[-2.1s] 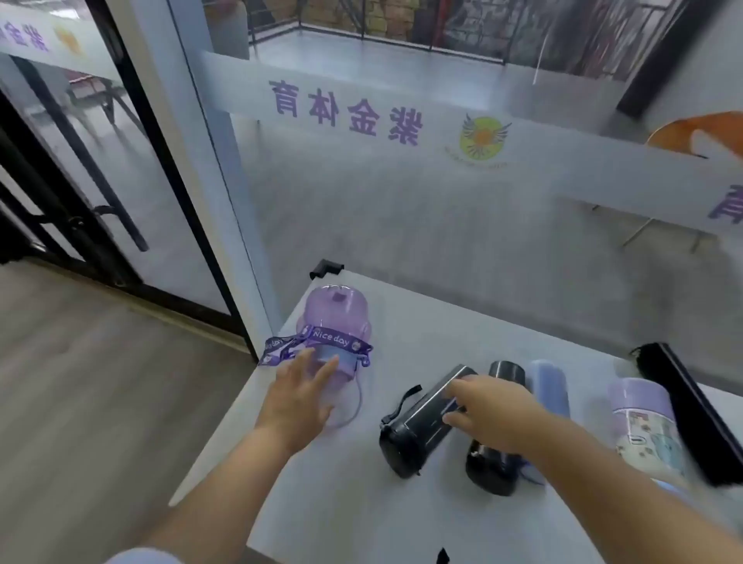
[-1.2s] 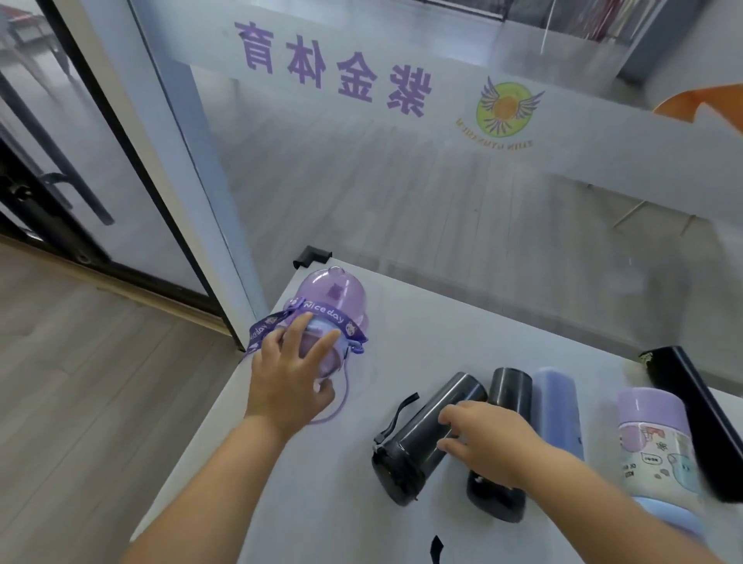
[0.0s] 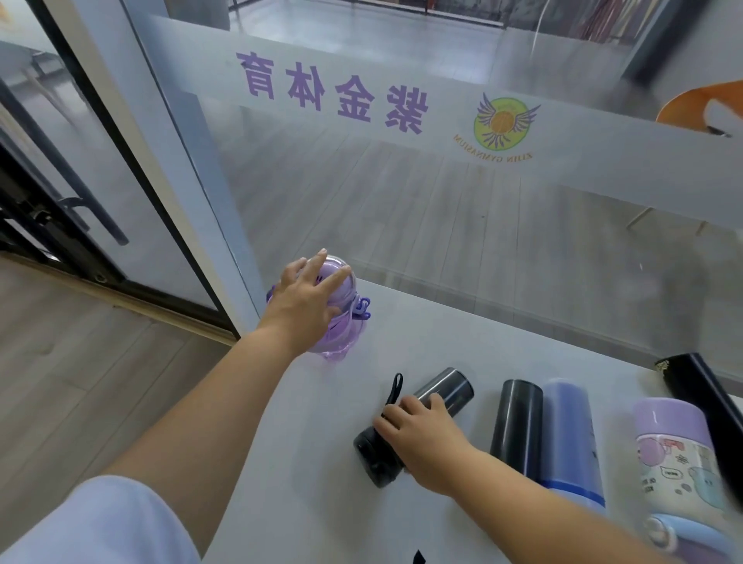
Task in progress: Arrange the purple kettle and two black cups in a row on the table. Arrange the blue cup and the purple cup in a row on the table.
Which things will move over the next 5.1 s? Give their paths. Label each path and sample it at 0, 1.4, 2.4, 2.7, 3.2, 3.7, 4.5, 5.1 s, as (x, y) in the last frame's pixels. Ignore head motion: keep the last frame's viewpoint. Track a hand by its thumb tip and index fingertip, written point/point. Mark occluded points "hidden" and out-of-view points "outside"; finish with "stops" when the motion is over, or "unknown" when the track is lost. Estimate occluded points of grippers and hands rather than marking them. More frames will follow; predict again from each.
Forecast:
black cup with wrist loop: (414, 424) (426, 377) (421, 379) (421, 377) (418, 377) (407, 377) stops
black cup with flip lid: (517, 440) (509, 449) (508, 404) (506, 391) (505, 386) stops
light blue cup with blue rim: (570, 448) (570, 448) (570, 448) (570, 448) (570, 448) (570, 448) (594, 452) (657, 461)
purple cartoon-print cup: (679, 479) (679, 479) (679, 479) (679, 479) (679, 479) (679, 479) (694, 476) (665, 473)
left hand: (337, 305)/(345, 268) (459, 398)/(441, 348) (456, 396)/(436, 349) (456, 398)/(434, 354) (443, 398)/(435, 352) (518, 460)/(504, 448) (629, 525)/(576, 485) (733, 501)/(655, 424)
right hand: (409, 452)/(381, 411) (486, 470)/(510, 436) (525, 431)/(551, 393) (524, 387)/(539, 337) (512, 371)/(534, 325) (637, 433)/(633, 416) (676, 523)/(726, 501) (689, 548)/(711, 488)

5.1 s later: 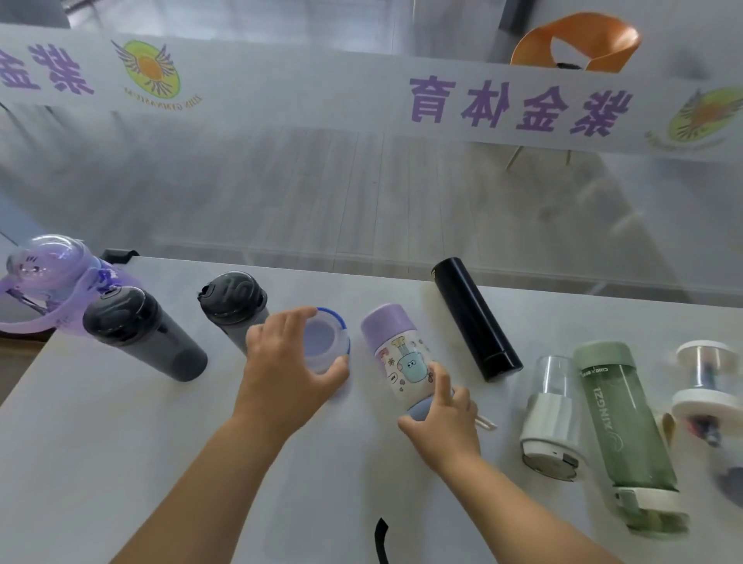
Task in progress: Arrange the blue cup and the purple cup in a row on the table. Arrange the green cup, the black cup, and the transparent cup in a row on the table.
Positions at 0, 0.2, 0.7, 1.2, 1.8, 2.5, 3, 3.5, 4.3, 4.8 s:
light blue cup with blue rim: (324, 347) (329, 354) (327, 350) (326, 349) (321, 354) (318, 361) stops
purple cartoon-print cup: (403, 362) (399, 368) (412, 357) (416, 359) (419, 357) (426, 348) stops
clear cup with white sleeve and lid: (551, 419) (551, 419) (551, 419) (551, 419) (551, 419) (551, 419) (551, 419) (568, 417) (566, 416) (560, 415)
left hand: (344, 359)/(316, 316) (346, 359)/(324, 313) (347, 351)/(323, 306) (344, 350)/(324, 307) (335, 377)/(324, 326) (332, 410)/(323, 392) (461, 456)/(447, 426) (594, 443)/(549, 401) (599, 449)/(557, 380) (612, 450)/(570, 369)
right hand: (407, 416)/(430, 363) (408, 421)/(427, 360) (429, 405)/(434, 339) (404, 342)/(425, 320) (386, 338)/(399, 301) (479, 368)/(487, 341) (597, 473)/(603, 444) (641, 397)/(652, 367) (710, 500)/(636, 467) (649, 467)/(593, 451)

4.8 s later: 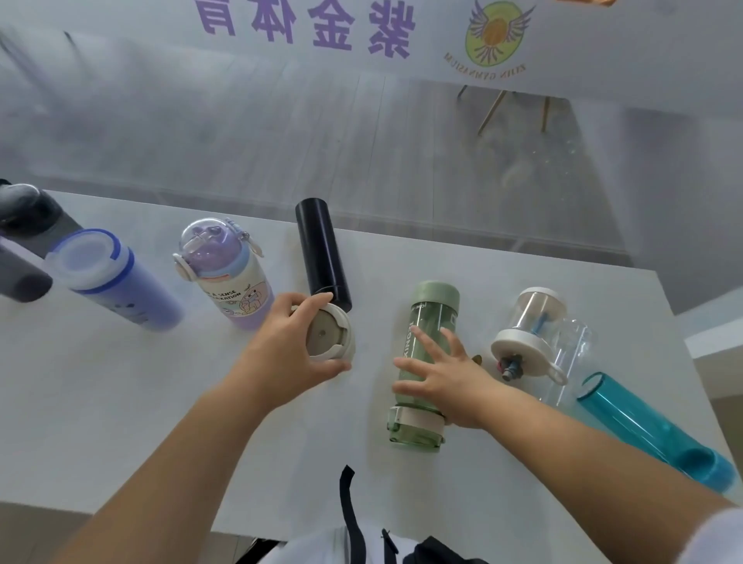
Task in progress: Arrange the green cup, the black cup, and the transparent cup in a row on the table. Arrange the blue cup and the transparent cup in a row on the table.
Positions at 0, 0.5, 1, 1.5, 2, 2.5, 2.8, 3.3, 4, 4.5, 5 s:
tall black thermos: (323, 255) (323, 255) (323, 255) (323, 255) (322, 255) (328, 255) (327, 257) (360, 243) (343, 239) (344, 245) (333, 240)
clear cup with white sleeve and lid: (329, 335) (337, 337) (363, 341) (360, 344) (356, 348) stops
green bottle: (425, 365) (425, 327) (474, 286) stops
left hand: (351, 363)/(333, 290) (358, 366)/(338, 293) (385, 367)/(371, 300) (383, 342)/(374, 300) (323, 291)/(352, 272) (312, 324)/(353, 301) (302, 321)/(344, 297) (361, 251)/(354, 201) (352, 216)/(333, 177) (368, 208)/(362, 172) (487, 351)/(485, 334)
right hand: (437, 394)/(390, 379) (417, 352)/(427, 290) (456, 290)/(478, 259) (466, 305)/(487, 274) (472, 357)/(491, 319) (430, 383)/(449, 352) (426, 385)/(445, 353) (418, 371)/(437, 336) (422, 370)/(444, 337) (446, 377)/(471, 339) (579, 437)/(589, 397)

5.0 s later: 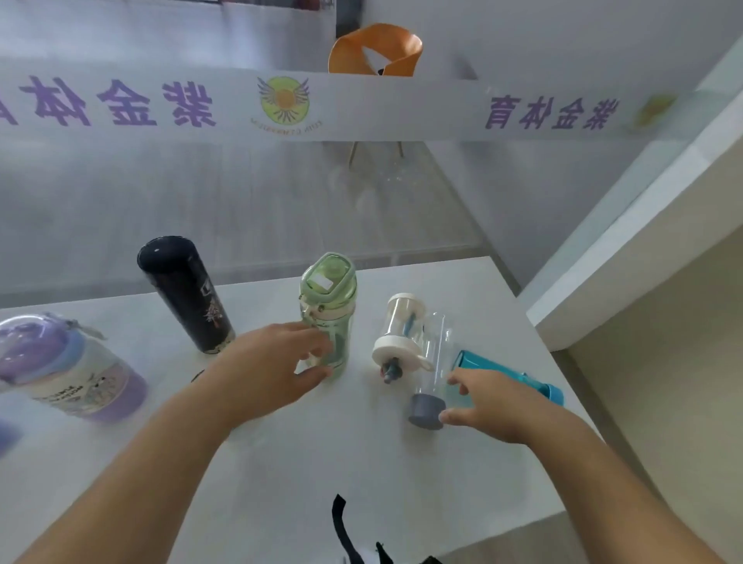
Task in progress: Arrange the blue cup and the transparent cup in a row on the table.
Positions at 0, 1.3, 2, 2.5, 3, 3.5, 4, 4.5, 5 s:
white straw cup with ring handle: (401, 335) (406, 327) (406, 310) (412, 296) (405, 297) stops
clear bottle with gray cap: (432, 372) (432, 372) (432, 372) (432, 372) (432, 372) (432, 372) (428, 366) (419, 382) (466, 341)
teal bottle: (509, 379) (502, 366) (490, 333) (488, 325) (484, 329) (494, 320) stops
left hand: (335, 366)/(335, 351) (445, 357)/(397, 315) (434, 297)/(404, 290) (430, 280)/(411, 276) (422, 295)/(392, 288) (425, 367)/(407, 354) (375, 426)/(357, 415) (365, 426)/(348, 413) (381, 417)/(364, 403)
right hand: (436, 412)/(442, 375) (537, 384)/(544, 346) (515, 320)/(522, 278) (509, 316)/(508, 269) (509, 320)/(505, 274) (501, 352)/(496, 338) (441, 381)/(404, 363) (429, 394)/(416, 354) (452, 357)/(457, 327)

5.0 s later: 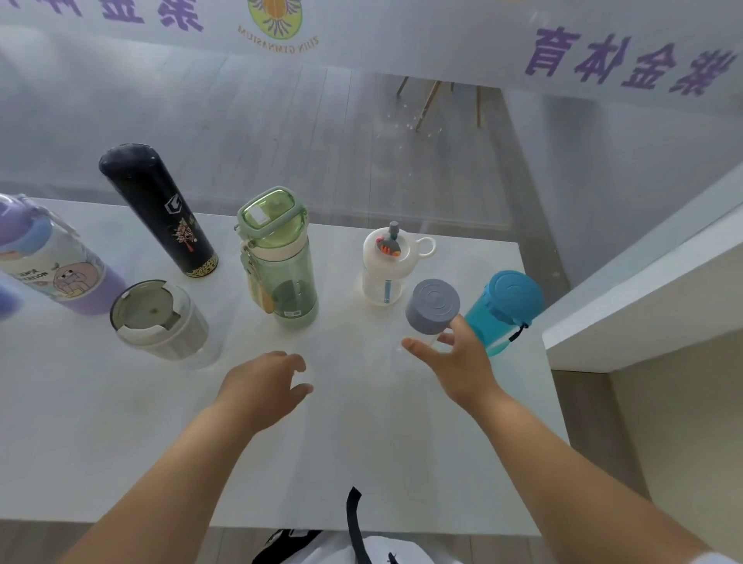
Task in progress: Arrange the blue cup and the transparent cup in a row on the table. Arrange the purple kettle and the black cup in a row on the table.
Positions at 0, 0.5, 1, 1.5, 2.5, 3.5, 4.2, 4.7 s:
left hand: (314, 377)/(307, 360) (307, 391)/(299, 371) (197, 430)/(194, 403) outside outside outside outside outside
right hand: (404, 335)/(427, 305) (414, 373)/(438, 349) (322, 421)/(342, 380) outside/(43, 416) outside outside outside outside

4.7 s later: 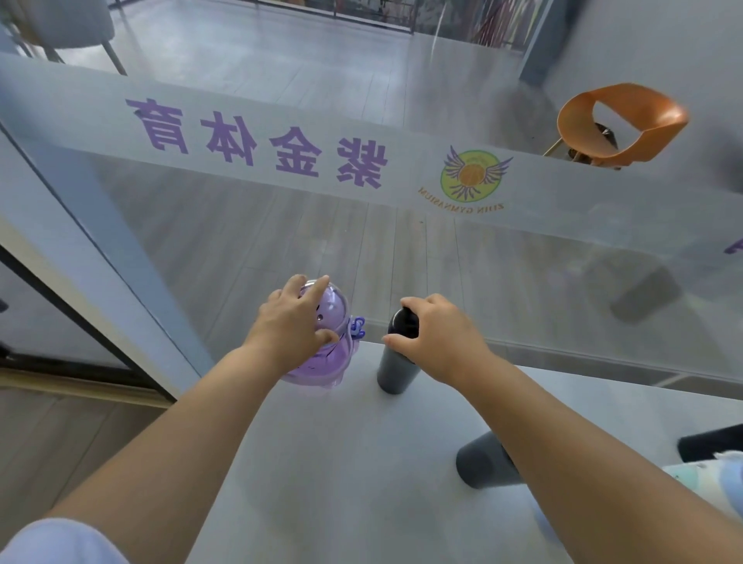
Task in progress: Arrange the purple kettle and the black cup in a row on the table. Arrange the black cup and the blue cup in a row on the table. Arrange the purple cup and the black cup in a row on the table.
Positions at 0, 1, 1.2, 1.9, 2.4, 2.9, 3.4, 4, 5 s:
purple kettle with strap: (324, 333) (302, 330) stops
black cup with flip lid: (490, 461) (490, 461) (490, 461) (526, 451) (496, 378) (495, 361) (503, 364) (502, 356) (502, 356)
light blue cup with blue rim: (614, 521) (614, 521) (614, 521) (612, 504) (580, 402) (564, 377) (567, 375) (576, 381) (576, 381)
purple cartoon-print cup: (711, 488) (711, 488) (711, 488) (711, 488) (711, 488) (711, 488) (711, 488) (711, 488) (731, 510)
tall black thermos: (712, 443) (712, 443) (712, 443) (712, 443) (712, 443) (712, 443) (712, 443) (712, 443) outside
left hand: (336, 335)/(323, 275) (397, 383)/(384, 362) (473, 426)/(458, 392) (569, 469)/(565, 398) (533, 387)/(520, 326) (529, 369)/(517, 309) (540, 368)/(525, 311) (628, 432)/(602, 395) outside
right hand: (383, 334)/(402, 296) (535, 403)/(531, 363) (611, 462)/(611, 411) (647, 529)/(621, 443) (607, 416)/(594, 349) (582, 379)/(576, 322) (586, 387)/(576, 323) (742, 446)/(715, 386) outside

